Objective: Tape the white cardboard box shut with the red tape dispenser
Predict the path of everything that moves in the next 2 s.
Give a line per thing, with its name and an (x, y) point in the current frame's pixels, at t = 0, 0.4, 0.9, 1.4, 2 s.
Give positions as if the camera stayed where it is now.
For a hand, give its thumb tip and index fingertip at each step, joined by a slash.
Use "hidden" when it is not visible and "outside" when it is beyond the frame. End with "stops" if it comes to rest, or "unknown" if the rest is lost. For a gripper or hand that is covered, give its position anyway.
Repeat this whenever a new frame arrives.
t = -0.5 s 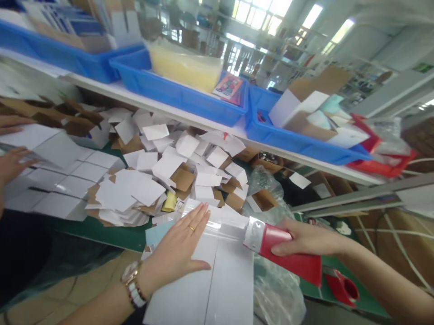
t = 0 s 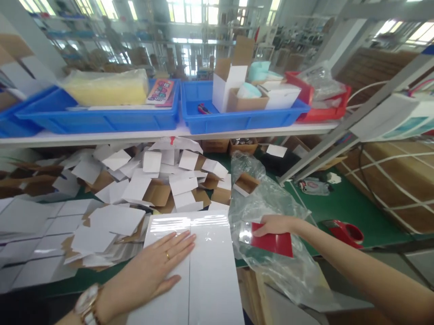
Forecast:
red tape dispenser: (269, 239) (257, 239) (293, 267) (247, 314) (241, 308)
left hand: (179, 270)/(198, 247) (234, 255)/(244, 244) (239, 236)/(238, 222) (188, 296)/(214, 275) (107, 313)/(117, 324)
right hand: (253, 234)/(266, 239) (246, 236)/(250, 233) (288, 274)/(288, 269) outside outside/(246, 305)

